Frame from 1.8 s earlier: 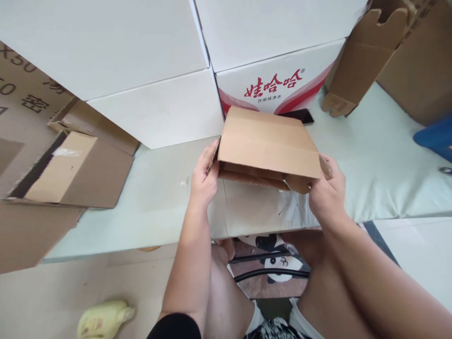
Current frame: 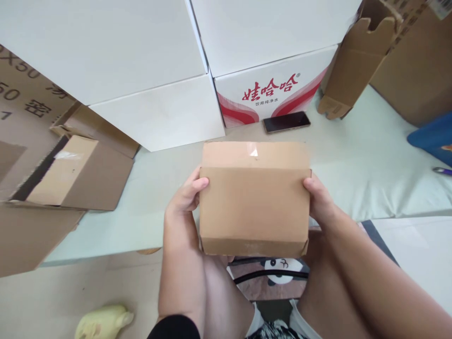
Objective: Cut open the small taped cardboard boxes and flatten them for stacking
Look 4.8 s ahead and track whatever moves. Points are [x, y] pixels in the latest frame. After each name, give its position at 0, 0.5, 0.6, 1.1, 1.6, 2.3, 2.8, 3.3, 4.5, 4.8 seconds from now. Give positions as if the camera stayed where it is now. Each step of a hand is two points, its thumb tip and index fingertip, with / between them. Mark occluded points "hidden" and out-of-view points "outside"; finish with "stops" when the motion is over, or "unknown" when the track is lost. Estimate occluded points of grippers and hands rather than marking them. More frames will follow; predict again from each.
small brown cardboard box: [255, 201] hidden [270, 225] [274, 207] [253, 176] [415, 75] hidden outside [409, 21] [409, 21]
right hand: [301, 178]/[283, 168] [308, 180]/[299, 174] [311, 178]/[308, 171] [323, 164]/[324, 159] [283, 179]/[279, 173] [314, 164]/[301, 168] [435, 131]/[428, 115] unknown

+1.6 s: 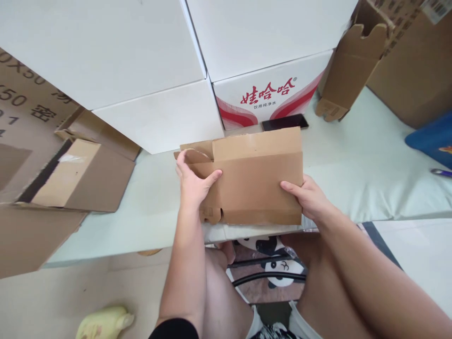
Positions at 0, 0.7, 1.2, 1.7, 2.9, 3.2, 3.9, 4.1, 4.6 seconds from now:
small brown cardboard box: [247, 179] [396, 86] hidden outside [388, 35] stops
small taped cardboard box: [79, 177] [79, 177] [79, 177] [79, 177] [79, 177] [79, 177] [79, 177] [79, 177] [100, 190]
left hand: [221, 171]/[182, 149] [214, 151]/[192, 148] [370, 164]/[345, 142] [389, 118]/[373, 131] [232, 160]/[223, 182] [178, 171]/[176, 190] [126, 200]/[125, 214] [125, 200]/[125, 214] outside/[3, 314]
right hand: [280, 181]/[276, 175] [310, 167]/[298, 170] [429, 134]/[423, 117] unknown

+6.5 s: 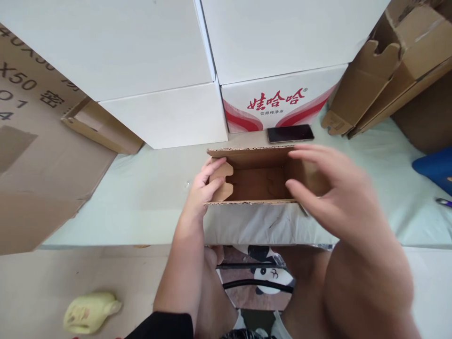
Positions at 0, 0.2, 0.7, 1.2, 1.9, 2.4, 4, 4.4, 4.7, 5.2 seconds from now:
small taped cardboard box: [260, 175] [260, 168] [253, 169] [251, 174] [245, 168] [241, 162] [252, 163] [235, 177] [234, 178] [257, 180]
white utility knife: [304, 208] [304, 208] [304, 208] hidden hidden hidden hidden hidden [287, 184] [289, 167]
left hand: [224, 178]/[226, 160] [222, 175]/[217, 156] [223, 177]/[216, 153] [214, 195]/[209, 162] [204, 167]/[204, 164] unknown
right hand: [293, 180]/[287, 155] [310, 164]/[324, 138] [302, 186]/[287, 159] [291, 159]/[303, 150] [284, 169]/[277, 151] [266, 178]/[286, 140] [267, 174]/[268, 153] [265, 173]/[254, 177] [289, 191]/[289, 185] [289, 175]/[284, 164]

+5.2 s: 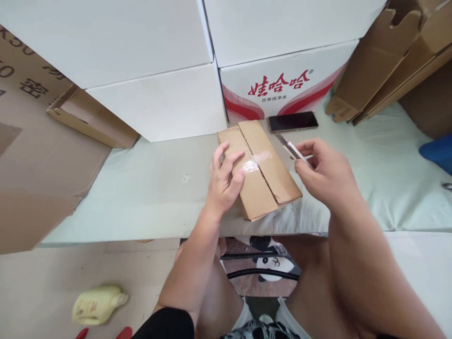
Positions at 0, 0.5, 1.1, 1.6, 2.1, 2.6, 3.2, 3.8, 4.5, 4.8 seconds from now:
small taped cardboard box: [260, 169] [268, 174] [266, 176] [264, 177] [262, 176] stops
white utility knife: [295, 153] [296, 173] [295, 185] [297, 180] [302, 170] [308, 183] [312, 186] [306, 188] [358, 204] [349, 162]
left hand: [241, 171]/[243, 154] [263, 176]/[259, 159] [258, 180]/[254, 164] [257, 179]/[253, 163] [258, 180]/[253, 163] [258, 179]/[254, 162] [258, 179]/[254, 162] [258, 178]/[254, 163] [256, 177]/[251, 161] [248, 175]/[244, 160]
right hand: [295, 162]/[289, 151] [299, 174]/[286, 174] [296, 190]/[291, 198] [300, 192]/[274, 169] [295, 171]/[288, 138] [279, 173]/[280, 168] [280, 175]/[281, 173] [278, 177]/[282, 176] [310, 179]/[315, 184] [323, 143]/[332, 137]

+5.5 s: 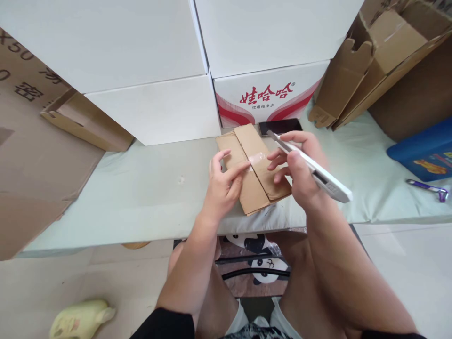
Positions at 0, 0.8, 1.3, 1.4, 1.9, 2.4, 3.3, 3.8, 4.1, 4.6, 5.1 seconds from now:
small taped cardboard box: [254, 168] [253, 170] [252, 170] [253, 170] [251, 170] [226, 157] [229, 170] [222, 184] [227, 186] [226, 177] [220, 187]
white utility knife: [312, 169] [286, 177] [293, 185] [324, 185] [282, 168] [274, 166] hidden hidden hidden hidden hidden
left hand: [240, 172]/[249, 164] [247, 176]/[255, 171] [246, 175]/[253, 170] [245, 175]/[253, 168] [247, 183]/[250, 178] [216, 166]/[215, 174] [210, 166]/[211, 185] [204, 177]/[189, 159] [203, 180]/[183, 168] [187, 178]/[178, 154] [179, 179]/[170, 154]
right hand: [285, 149]/[278, 140] [264, 168]/[258, 166] [270, 178]/[269, 182] [288, 168]/[281, 169] [278, 164]/[276, 158] [259, 177]/[254, 187] [248, 177]/[246, 170] [254, 188]/[253, 191] [265, 188]/[266, 194] [280, 180]/[284, 163] [276, 157]/[279, 157]

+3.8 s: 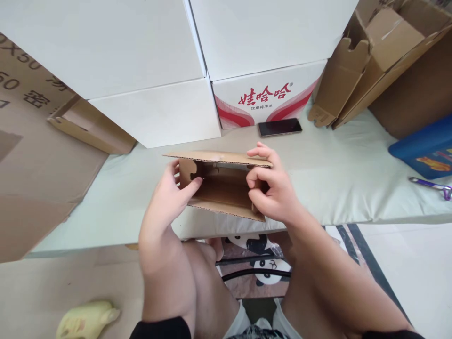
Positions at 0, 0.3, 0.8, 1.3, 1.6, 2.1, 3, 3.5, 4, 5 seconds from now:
small taped cardboard box: [220, 185] [226, 187] [224, 178] [219, 188] [205, 192] [217, 183] [218, 200] [243, 222] [263, 224] [249, 191]
left hand: [203, 178]/[188, 161] [202, 181]/[183, 169] [187, 180]/[178, 156] [178, 181]/[169, 156] [160, 183]/[156, 157] [182, 181]/[170, 159] [163, 202]/[158, 175] [191, 167]/[191, 171] [212, 168]/[211, 184] [206, 171]/[185, 158]
right hand: [252, 188]/[251, 192] [263, 189]/[263, 194] [277, 180]/[281, 164] [274, 157]/[277, 157] [262, 162]/[266, 158] [265, 160]/[275, 148] [266, 172]/[264, 163] [261, 169]/[265, 158] [275, 165]/[277, 153] [270, 159]/[281, 135]

